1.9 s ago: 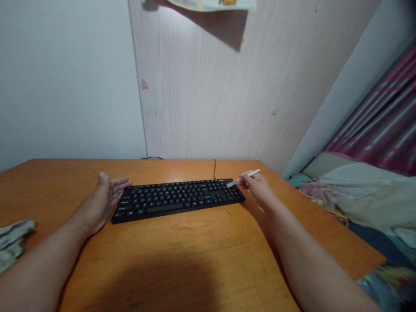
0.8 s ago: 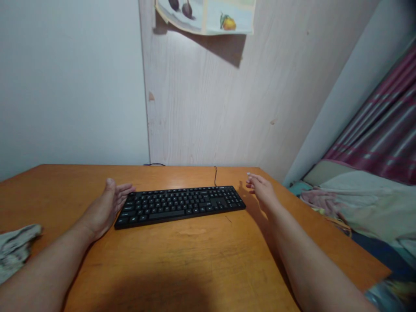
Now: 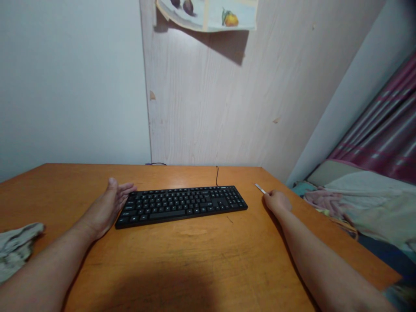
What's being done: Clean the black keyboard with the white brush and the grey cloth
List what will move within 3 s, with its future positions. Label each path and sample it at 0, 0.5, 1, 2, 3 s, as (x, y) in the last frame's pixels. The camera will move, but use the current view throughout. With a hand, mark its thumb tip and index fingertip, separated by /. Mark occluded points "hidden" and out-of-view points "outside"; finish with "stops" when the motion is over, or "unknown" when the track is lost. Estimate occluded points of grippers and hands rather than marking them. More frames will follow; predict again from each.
grey cloth: (16, 248) (16, 248) (16, 248) (16, 248) outside
right hand: (266, 196)/(267, 199) (268, 193)/(268, 195) (262, 197)/(264, 200) (246, 187)/(247, 193) (215, 197)/(222, 207)

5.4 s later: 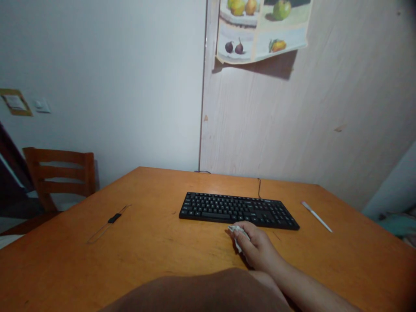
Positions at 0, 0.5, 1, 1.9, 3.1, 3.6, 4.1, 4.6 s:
grey cloth: (239, 236) (238, 224) (207, 216) (215, 218) (201, 216) (199, 216) (199, 215) (193, 214)
right hand: (234, 231)/(231, 236) (235, 220)/(234, 225) (209, 216)/(211, 220) (218, 219)/(219, 224) (203, 219)/(200, 220) (203, 217)/(202, 219) (200, 215)/(200, 218) (196, 216)/(196, 218)

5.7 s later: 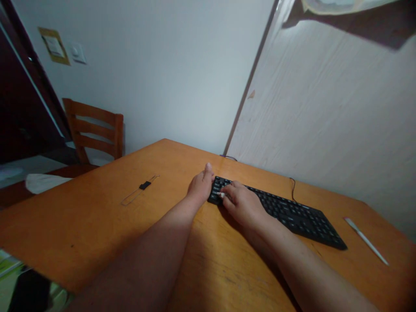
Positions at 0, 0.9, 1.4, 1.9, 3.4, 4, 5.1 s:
grey cloth: (222, 195) (223, 194) (222, 188) (221, 183) (224, 178) (224, 186) (233, 209)
right hand: (224, 197)/(222, 197) (225, 195)/(224, 197) (224, 190)/(224, 192) (223, 185)/(222, 186) (227, 177)/(224, 177) (229, 188)/(223, 187) (238, 212)/(233, 213)

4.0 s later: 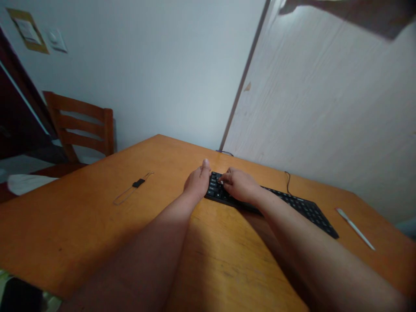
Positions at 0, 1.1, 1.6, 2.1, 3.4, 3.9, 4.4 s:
grey cloth: (221, 182) (230, 204) (229, 175) (224, 178) (229, 197) (252, 201) (318, 201)
left hand: (205, 162)/(212, 172) (206, 162)/(212, 172) (206, 163)/(212, 173) (207, 163)/(212, 173) (207, 164)/(212, 173) (208, 164)/(212, 173) (216, 167)/(214, 167)
right hand: (225, 184)/(220, 183) (235, 207)/(230, 208) (230, 175)/(228, 174) (227, 179)/(223, 179) (235, 202)/(234, 205) (259, 204)/(252, 203) (317, 191)/(316, 197)

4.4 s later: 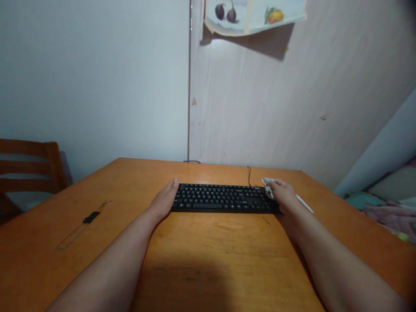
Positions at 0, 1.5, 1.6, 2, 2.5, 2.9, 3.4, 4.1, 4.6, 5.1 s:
grey cloth: (268, 187) (223, 206) (219, 206) (213, 208) (222, 212) (218, 205) (221, 206) (219, 209) (219, 211) (213, 213)
black keyboard: (225, 198) (228, 211) stops
left hand: (176, 181)/(179, 179) (214, 199)/(214, 194) (211, 196)/(210, 197) (206, 193)/(203, 200) (211, 199)/(207, 197) (196, 188)/(190, 187) (212, 202)/(209, 202) (213, 202)/(217, 205) (211, 199)/(206, 193) (209, 196)/(201, 196)
right hand: (265, 179)/(267, 184) (218, 190)/(220, 192) unknown

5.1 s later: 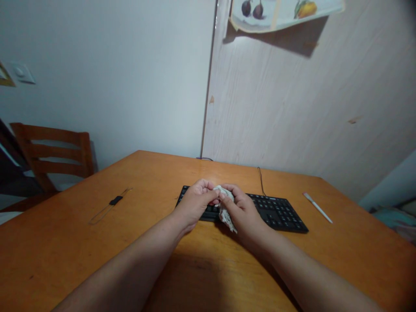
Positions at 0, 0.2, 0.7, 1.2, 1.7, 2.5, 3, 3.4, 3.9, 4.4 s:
grey cloth: (226, 208) (229, 205) (230, 205) (228, 204) (228, 206) (229, 210) (226, 209) (232, 205) (221, 196) (194, 186)
left hand: (223, 192)/(215, 191) (224, 195)/(218, 194) (225, 194)/(219, 193) (223, 188)/(218, 192) (223, 193)/(225, 199) (221, 198)/(217, 192) (218, 190)/(212, 193) (196, 176)/(194, 182) (180, 169)/(190, 179) (179, 169)/(192, 181)
right hand: (221, 195)/(220, 191) (227, 188)/(228, 185) (228, 186)/(228, 183) (228, 186)/(229, 186) (228, 186)/(229, 187) (220, 193)/(217, 195) (216, 198)/(215, 195) (226, 190)/(226, 196) (217, 189)/(218, 193) (195, 186)/(195, 187)

